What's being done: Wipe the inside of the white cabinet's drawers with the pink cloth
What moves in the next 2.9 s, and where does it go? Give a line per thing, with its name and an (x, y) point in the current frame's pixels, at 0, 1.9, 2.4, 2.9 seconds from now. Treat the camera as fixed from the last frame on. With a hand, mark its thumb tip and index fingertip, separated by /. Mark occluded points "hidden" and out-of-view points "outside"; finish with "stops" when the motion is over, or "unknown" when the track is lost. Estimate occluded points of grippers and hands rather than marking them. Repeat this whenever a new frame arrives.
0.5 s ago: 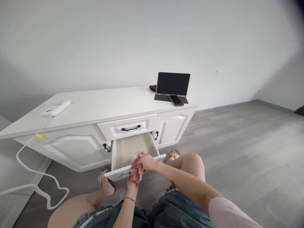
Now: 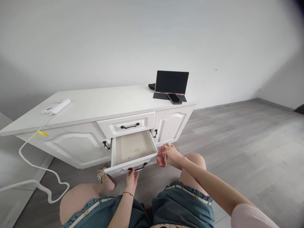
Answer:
pink cloth: (161, 158) hidden hidden (147, 167)

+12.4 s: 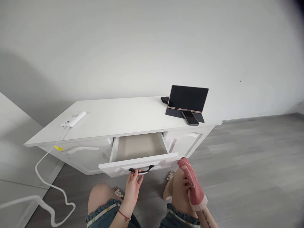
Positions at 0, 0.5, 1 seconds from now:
pink cloth: hidden (205, 174) (189, 156)
white drawer with black handle: (140, 165) (140, 180) (140, 179)
left hand: (138, 170)/(136, 172) (138, 186)/(136, 184) (137, 185)/(135, 184)

